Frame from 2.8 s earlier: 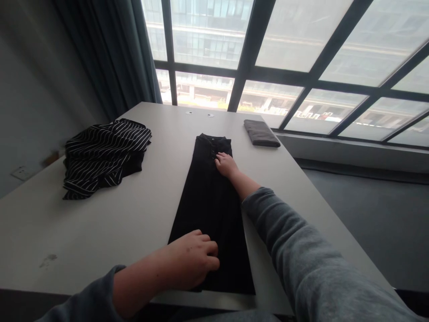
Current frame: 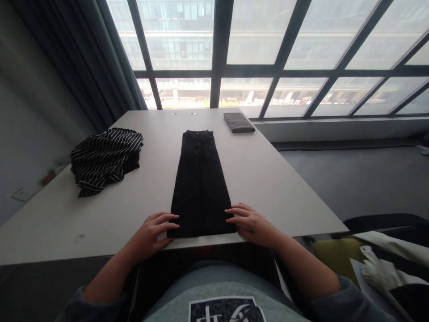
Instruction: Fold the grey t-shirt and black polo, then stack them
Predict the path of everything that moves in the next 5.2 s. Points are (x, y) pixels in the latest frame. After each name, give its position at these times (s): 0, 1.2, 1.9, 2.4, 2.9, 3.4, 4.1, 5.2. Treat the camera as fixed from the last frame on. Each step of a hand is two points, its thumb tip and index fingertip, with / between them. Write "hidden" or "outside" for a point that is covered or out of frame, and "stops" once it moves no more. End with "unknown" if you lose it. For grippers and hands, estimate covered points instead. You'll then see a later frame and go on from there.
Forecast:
left hand: (167, 236)/(177, 229) (167, 243)/(185, 239) (178, 191)/(178, 190) (178, 188)/(179, 184) (177, 186)/(175, 186) (177, 186)/(176, 186) (176, 181)/(173, 184) (185, 149)/(183, 145)
right hand: (238, 226)/(226, 225) (235, 230)/(228, 230) (229, 186)/(226, 186) (226, 186)/(222, 182) (226, 182)/(227, 183) (226, 182)/(226, 183) (227, 179)/(228, 181) (211, 146)/(210, 138)

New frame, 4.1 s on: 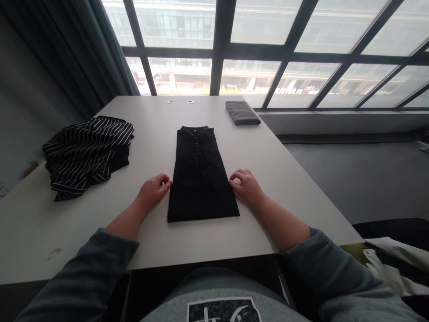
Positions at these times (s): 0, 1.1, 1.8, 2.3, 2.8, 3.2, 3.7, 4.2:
black polo shirt: (200, 174) (201, 185) (201, 188) (201, 186) (202, 187) (202, 186) (202, 183) (201, 181)
left hand: (172, 182)/(168, 184) (183, 142)/(180, 138) (185, 131)/(178, 121) (185, 129)/(184, 129) (188, 129)/(186, 124) (187, 128)/(185, 124) (187, 127)/(183, 122) (184, 139)/(180, 135)
right hand: (231, 180)/(231, 182) (212, 140)/(211, 130) (208, 128)/(211, 122) (208, 128)/(209, 123) (207, 130)/(206, 125) (207, 129)/(205, 125) (208, 125)/(209, 118) (214, 136)/(211, 130)

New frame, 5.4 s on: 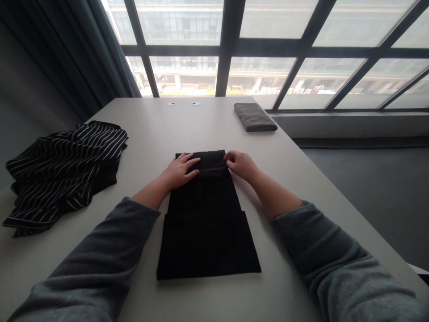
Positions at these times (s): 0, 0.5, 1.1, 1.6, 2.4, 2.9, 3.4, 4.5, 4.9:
black polo shirt: (204, 213) (204, 212) (206, 214) (207, 215) (207, 214) (205, 215) (205, 213) (209, 246) (208, 249)
left hand: (198, 171)/(200, 159) (199, 174)/(203, 162) (222, 176)/(221, 170) (220, 174)/(222, 173) (213, 169)/(218, 164) (184, 165)/(182, 152) (184, 167)/(177, 159) (173, 211)/(174, 209) (158, 244)/(171, 258)
right hand: (229, 162)/(223, 161) (229, 165)/(222, 165) (230, 170)/(223, 169) (228, 169)/(224, 169) (227, 169)/(225, 170) (223, 169)/(228, 169) (219, 165)/(223, 162) (237, 209)/(238, 201) (253, 232)/(240, 242)

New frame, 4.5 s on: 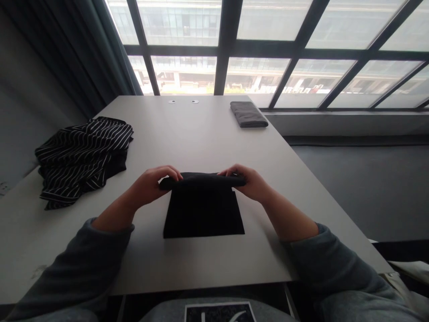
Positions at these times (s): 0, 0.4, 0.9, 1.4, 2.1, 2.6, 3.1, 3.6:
black polo shirt: (203, 202) (203, 209) (202, 217) (206, 221) (206, 221) (201, 221) (203, 228) (218, 192)
left hand: (176, 184)/(177, 183) (164, 211)/(175, 220) (160, 226)/(168, 236) (206, 203)/(206, 189) (180, 205)/(174, 186) (177, 199)/(174, 185) (178, 201)/(175, 185) (180, 202)/(179, 187)
right hand: (226, 184)/(227, 178) (240, 204)/(229, 211) (243, 222)/(227, 229) (217, 204)/(218, 185) (218, 208)/(230, 189) (223, 210)/(219, 195) (224, 218)/(216, 197) (236, 173)/(217, 168)

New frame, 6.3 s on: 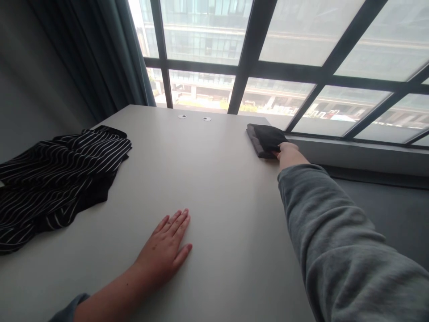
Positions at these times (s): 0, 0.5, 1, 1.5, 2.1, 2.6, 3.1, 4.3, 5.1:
left hand: (187, 242)/(192, 216) (188, 243)/(192, 216) (188, 243)/(192, 216) (188, 243)/(192, 217) (189, 242)/(191, 216) (186, 235)/(189, 211) (187, 229)/(185, 206) (188, 230)/(188, 206) (35, 244)/(42, 220)

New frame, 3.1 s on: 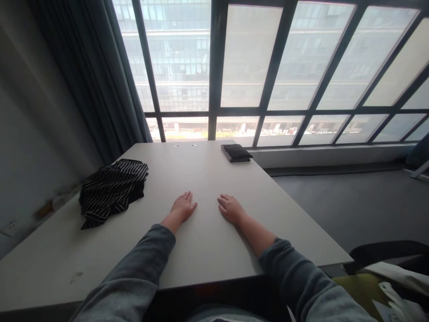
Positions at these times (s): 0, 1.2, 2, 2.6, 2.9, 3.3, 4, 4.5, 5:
black and white striped shirt: (113, 187) (113, 187) (113, 187) (116, 184) (131, 190) (165, 198) (173, 198) (173, 197) (177, 201)
left hand: (195, 203)/(192, 194) (196, 202)/(193, 193) (112, 220)/(112, 208) (114, 210)/(113, 209) (156, 211)/(158, 210) (200, 225)/(197, 218) (172, 205)/(171, 209) (163, 202)/(161, 205) (155, 183)/(152, 183)
right hand: (220, 207)/(218, 199) (221, 208)/(218, 201) (231, 203)/(228, 196) (231, 203)/(227, 196) (229, 204)/(225, 198) (203, 221)/(199, 215) (212, 205)/(211, 209) (214, 205)/(213, 205) (220, 200)/(215, 197)

